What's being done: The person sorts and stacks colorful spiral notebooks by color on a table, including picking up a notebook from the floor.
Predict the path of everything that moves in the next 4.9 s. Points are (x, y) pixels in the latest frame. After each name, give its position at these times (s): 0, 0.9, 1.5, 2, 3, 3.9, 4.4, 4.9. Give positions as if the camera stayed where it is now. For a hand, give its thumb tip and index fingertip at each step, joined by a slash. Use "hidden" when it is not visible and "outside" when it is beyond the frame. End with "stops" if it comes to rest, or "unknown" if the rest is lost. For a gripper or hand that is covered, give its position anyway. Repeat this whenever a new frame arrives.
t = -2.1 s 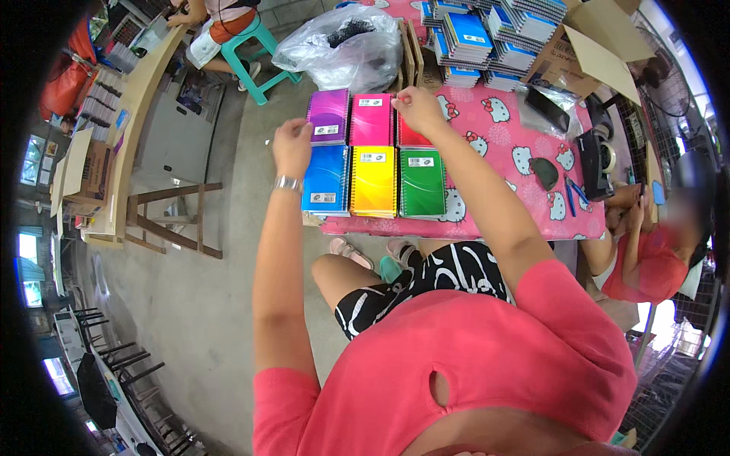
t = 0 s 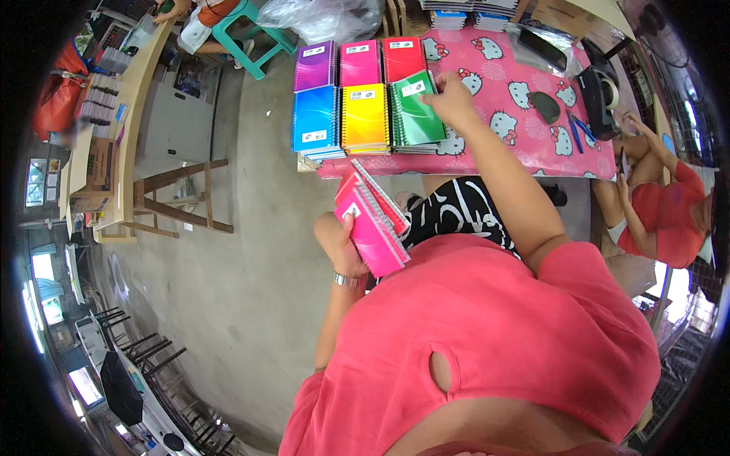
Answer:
pink spiral notebook: (370, 231) (353, 234) (417, 229) (419, 85) (407, 101) hidden hidden hidden
red spiral notebook: (386, 205) hidden hidden (414, 80) (404, 96) hidden hidden hidden
purple spiral notebook: (381, 192) hidden hidden (417, 66) (408, 83) hidden hidden hidden
green spiral notebook: (417, 108) (358, 188) (371, 246) (423, 99) (407, 115) hidden hidden hidden
yellow spiral notebook: (364, 115) (392, 179) (410, 222) (415, 97) (402, 112) hidden hidden hidden
blue spiral notebook: (315, 119) (315, 119) (371, 192) (434, 104) (414, 120) (389, 61) outside outside
left hand: (346, 214)/(351, 205) (301, 216)/(334, 192) (322, 210)/(352, 194) (429, 115)/(392, 70) (425, 124)/(382, 88) (356, 31)/(348, 40) (348, 236)/(319, 231) (372, 251)/(347, 244)
right hand: (416, 96)/(431, 85) (338, 151)/(341, 112) (380, 185)/(380, 144) (433, 121)/(437, 53) (431, 125)/(429, 77) (419, 63)/(409, 63) outside outside

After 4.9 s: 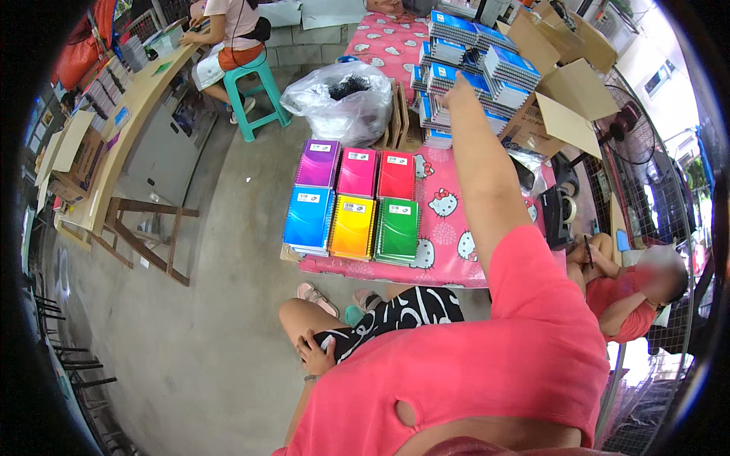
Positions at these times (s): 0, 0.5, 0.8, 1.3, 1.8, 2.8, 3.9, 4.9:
blue spiral notebook: (308, 215) (308, 215) (308, 215) (308, 215) (308, 215) (308, 215) (308, 215) (247, 247)
purple spiral notebook: (318, 163) (318, 163) (318, 163) (307, 152) (320, 209) (231, 262) (235, 341) (249, 334)
left hand: (333, 341)/(309, 331) (331, 333)/(304, 325) (329, 302)/(301, 288) (288, 282)/(293, 268) (305, 245)/(291, 228) (227, 263)/(233, 251) (233, 345)/(233, 338) (245, 339)/(244, 330)
right hand: (461, 68)/(447, 76) (438, 160)/(433, 155) (342, 162)/(350, 158) (311, 168)/(321, 152) (333, 208)/(333, 200) (236, 250)/(235, 238) (274, 284)/(286, 282) (267, 290)/(275, 290)

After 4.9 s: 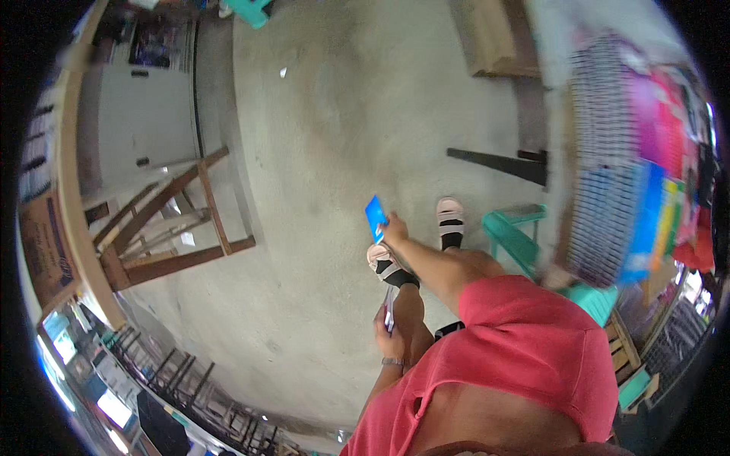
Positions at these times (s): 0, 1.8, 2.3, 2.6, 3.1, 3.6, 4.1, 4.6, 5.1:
blue spiral notebook: (376, 218) (636, 227) (636, 227) (636, 227) (636, 227) (636, 227) (636, 227) (636, 227) (629, 273)
purple spiral notebook: (390, 310) (510, 307) (596, 320) (634, 292) (635, 293) (629, 290) (628, 288) hidden hidden
pink spiral notebook: hidden (661, 114) (651, 142) (674, 142) (619, 321) (617, 318) hidden hidden hidden
red spiral notebook: (690, 154) (690, 154) (690, 154) (696, 117) (650, 302) (651, 302) (647, 291) (630, 305) (611, 318)
green spiral notebook: (685, 225) (685, 225) (685, 225) (685, 225) (685, 225) (711, 232) (607, 313) (600, 310) (594, 307)
yellow spiral notebook: (649, 223) (649, 223) (649, 223) (649, 223) (649, 223) (649, 223) (649, 223) (581, 314) (580, 340)
left hand: (392, 323)/(383, 309) (507, 321)/(494, 279) (597, 344)/(583, 303) (635, 314)/(626, 280) (621, 337)/(612, 305) (619, 325)/(609, 293) (608, 323)/(606, 295) (544, 369)/(565, 303) (568, 357)/(571, 315)
right hand: (377, 225)/(386, 219) (648, 90)/(648, 77) (646, 125)/(641, 112) (659, 112)/(656, 97) (685, 215)/(691, 165) (705, 222)/(709, 202) (642, 192)/(642, 151) (655, 301)/(673, 236) (657, 292)/(654, 228)

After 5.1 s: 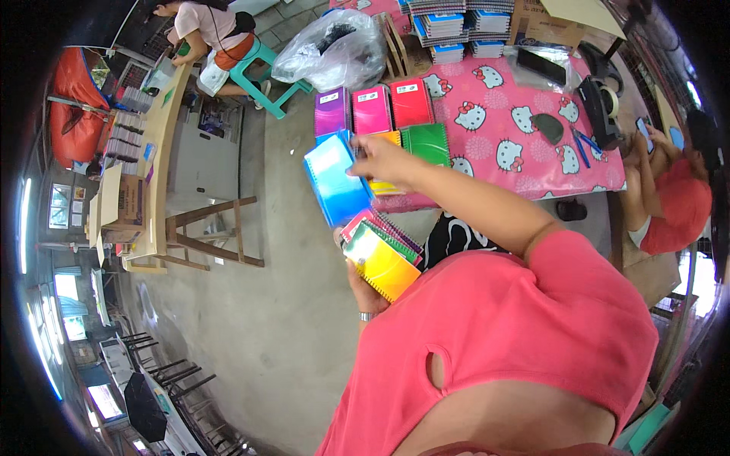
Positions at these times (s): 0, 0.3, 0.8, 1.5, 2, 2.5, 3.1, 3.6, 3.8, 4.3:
blue spiral notebook: (338, 179) (401, 213) (426, 147) (411, 82) outside outside hidden hidden hidden hidden
red spiral notebook: (363, 220) (387, 149) hidden hidden hidden hidden hidden hidden hidden hidden
yellow spiral notebook: (381, 263) (424, 257) hidden hidden hidden hidden hidden hidden hidden hidden
purple spiral notebook: (332, 112) (332, 112) (332, 112) (332, 112) (332, 112) (332, 112) (327, 116) (339, 136) (345, 147) (362, 178)
pink spiral notebook: (371, 111) (371, 111) (371, 111) (371, 111) (371, 111) (371, 111) (365, 110) (326, 119) (328, 107) (352, 182)
left hand: (350, 258)/(370, 243) (371, 208)/(380, 193) (427, 159)/(394, 125) (409, 83)/(386, 71) outside (299, 89)/(298, 88) (325, 121)/(313, 119) (319, 122)/(313, 112) (317, 120)/(313, 107) (335, 184)/(345, 169)
right hand: (350, 178)/(349, 154) (407, 205)/(405, 155) (430, 162)/(429, 108) (433, 108)/(440, 75) outside outside/(425, 10) (370, 99)/(380, 86) (332, 123)/(348, 120) (325, 110)/(338, 102) (413, 101)/(432, 92)

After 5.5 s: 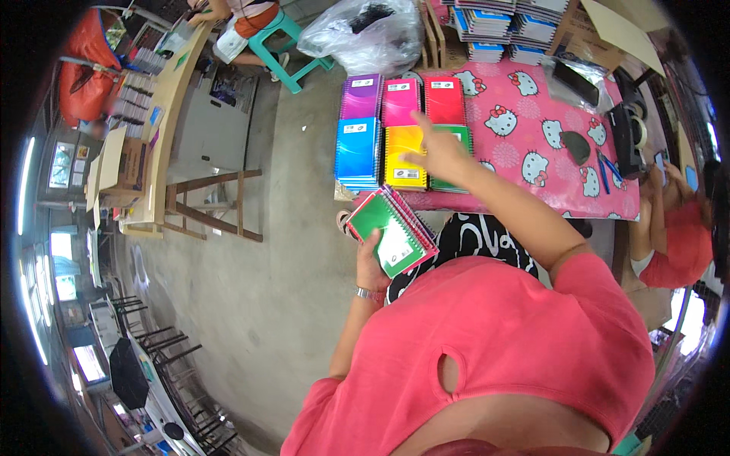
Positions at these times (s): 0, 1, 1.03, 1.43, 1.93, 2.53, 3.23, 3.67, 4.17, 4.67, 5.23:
red spiral notebook: (413, 226) (380, 260) (380, 258) (407, 233) (386, 232) (388, 237) (389, 232) hidden hidden hidden hidden
green spiral notebook: (388, 234) (384, 236) (386, 235) (402, 249) (386, 250) (386, 254) (387, 250) hidden hidden hidden hidden
yellow spiral notebook: (405, 157) (396, 178) (388, 187) (380, 238) (363, 242) (359, 244) (361, 240) hidden hidden hidden hidden
blue spiral notebook: (356, 148) (356, 148) (356, 148) (356, 148) (325, 161) (356, 167) (349, 151) (410, 189) (454, 151) (447, 142) (427, 40)
left hand: (371, 230)/(379, 219) (365, 228)/(379, 221) (362, 228)/(380, 220) (377, 243)/(387, 231) (364, 246)/(368, 232) (360, 249)/(364, 234) (343, 241)/(359, 227) (408, 192)/(402, 175) (455, 162)/(423, 127) (453, 155)/(426, 123) (347, 81)/(359, 79)
right hand: (408, 174)/(413, 126) (400, 163)/(392, 157) (394, 181)/(387, 179) (337, 158)/(317, 158) (343, 138)/(335, 137) (346, 157)/(335, 160) (352, 138)/(357, 116) (424, 199)/(427, 132) (450, 167)/(463, 115) (447, 162)/(451, 114) (432, 37)/(426, 44)

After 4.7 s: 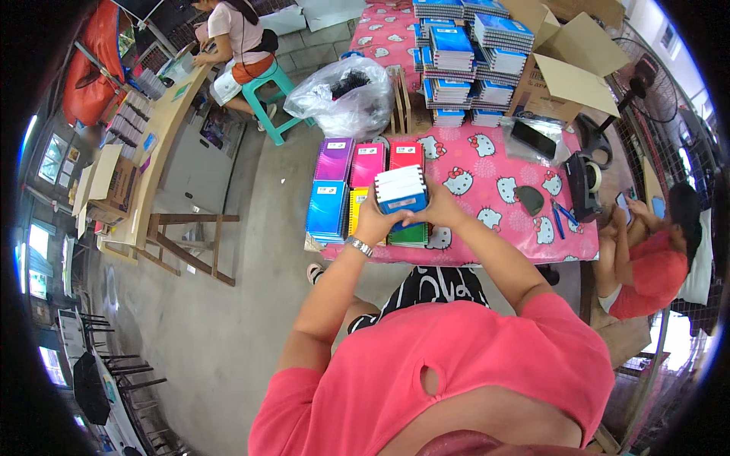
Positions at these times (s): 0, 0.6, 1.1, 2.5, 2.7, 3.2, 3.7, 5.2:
blue spiral notebook: (403, 201) (381, 118) (462, 13) (464, 25) hidden hidden hidden hidden
purple spiral notebook: (333, 160) (333, 160) (333, 160) (337, 153) (319, 154) (336, 279) (358, 269) (381, 294)
pink spiral notebook: (367, 163) (367, 163) (367, 163) (367, 163) (367, 163) (368, 164) (356, 229) (377, 261)
red spiral notebook: (406, 154) (406, 154) (406, 154) (406, 154) (406, 154) (406, 154) (406, 154) (359, 271)
left hand: (411, 213)/(390, 184) (322, 144)/(334, 141) (301, 270)/(311, 263) (440, 375)/(472, 352) (294, 233)/(291, 223) (322, 279)/(325, 267) (335, 261)/(350, 253) (343, 269)/(355, 258)
right hand: (406, 219)/(413, 175) (397, 108)/(393, 112) (463, 27)/(474, 20) (346, 157)/(359, 153) (324, 172)/(331, 159) (373, 158)/(382, 140) (359, 213)/(354, 209) (409, 206)/(426, 188)

